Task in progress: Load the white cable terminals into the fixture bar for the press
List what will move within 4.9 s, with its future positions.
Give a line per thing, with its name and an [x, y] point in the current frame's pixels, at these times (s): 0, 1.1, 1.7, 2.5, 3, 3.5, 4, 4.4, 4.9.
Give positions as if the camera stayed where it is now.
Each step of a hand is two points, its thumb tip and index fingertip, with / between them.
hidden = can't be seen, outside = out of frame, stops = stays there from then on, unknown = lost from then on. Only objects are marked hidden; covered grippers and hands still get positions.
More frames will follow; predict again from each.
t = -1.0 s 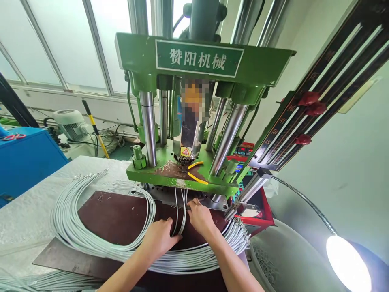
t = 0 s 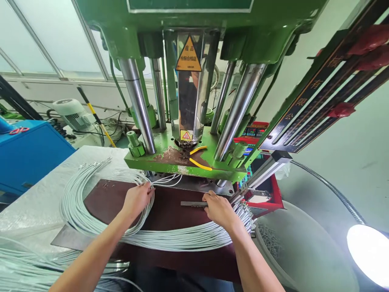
bunch of four white cables: hidden [177, 223] [181, 228] [216, 274] [218, 260] [225, 283] [220, 291] [218, 291] [210, 291]
left hand: [153, 189]/[150, 194] [166, 225]/[160, 235] [165, 232]/[162, 230] outside/[212, 291] [227, 264]/outside [230, 283]/outside [228, 262]/[232, 281] [224, 255]/[227, 269] [216, 252]/[218, 252]
right hand: [209, 209]/[204, 204] [193, 221]/[195, 223] [201, 232]/[203, 229] [220, 236]/[228, 246] outside [218, 249]/[205, 247] [223, 232]/[207, 225] [209, 234]/[199, 220] [201, 209]/[201, 201]

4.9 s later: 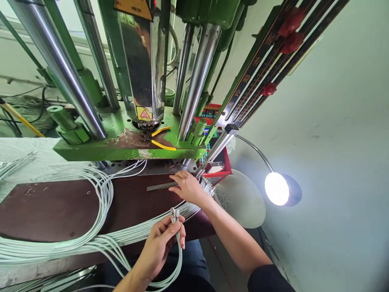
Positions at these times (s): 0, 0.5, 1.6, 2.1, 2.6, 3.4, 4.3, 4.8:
metal fixture bar: [167, 186] [174, 188] [169, 199] [168, 203] [172, 198] stops
left hand: [183, 223]/[185, 222] [181, 218]/[181, 231] [186, 217]/[180, 237] [187, 221]/[184, 231] [185, 221]/[183, 233] [181, 216]/[177, 228] [180, 217]/[178, 225] [179, 214]/[180, 229]
right hand: [169, 190]/[168, 183] [174, 197]/[170, 193] [174, 204]/[166, 197] [175, 206]/[167, 200] [179, 213]/[167, 200] [177, 204]/[167, 201] [181, 201]/[172, 196] [180, 203]/[171, 199]

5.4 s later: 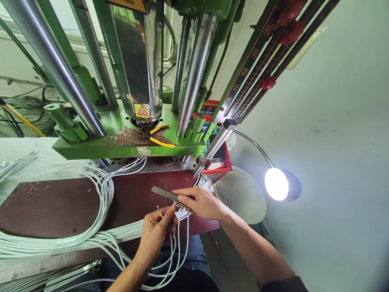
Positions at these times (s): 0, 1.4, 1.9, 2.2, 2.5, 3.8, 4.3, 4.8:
bunch of four white cables: [111, 177] [111, 177] [111, 177] [111, 177] [111, 177] [149, 180] [144, 182] [144, 194]
bunch of four white cables: [179, 253] [179, 250] [178, 250] [180, 248] [178, 245] [181, 225] stops
left hand: [177, 208]/[177, 225] [173, 204]/[172, 224] [175, 204]/[171, 224] [174, 208]/[175, 220] [172, 209]/[174, 217] [157, 149]/[161, 153] [151, 153]/[155, 153] [151, 174]/[156, 174]

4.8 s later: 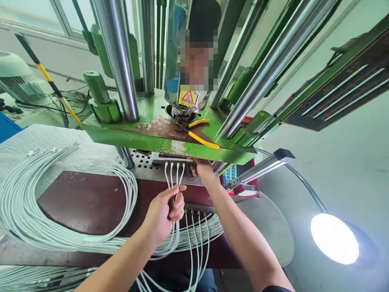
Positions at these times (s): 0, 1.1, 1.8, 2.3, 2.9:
metal fixture bar: [197, 208] [197, 208] [197, 208] [189, 205] [182, 175]
bunch of four white cables: [174, 213] [169, 265] [55, 185] hidden hidden
bunch of four white cables: [198, 253] [198, 253] [198, 253] [198, 255] [199, 228]
left hand: [180, 189]/[185, 191] [173, 241]/[181, 236] [73, 172]/[49, 189] unknown

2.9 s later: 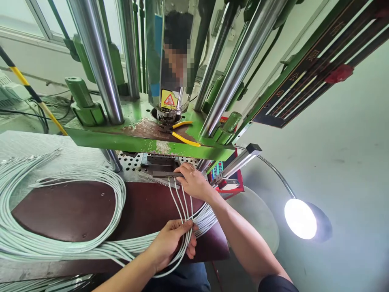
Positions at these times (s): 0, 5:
bunch of four white cables: [187, 223] [158, 207]
left hand: [193, 219]/[197, 229] [169, 164]/[169, 164]
right hand: [178, 179]/[174, 175] [170, 156]/[173, 155]

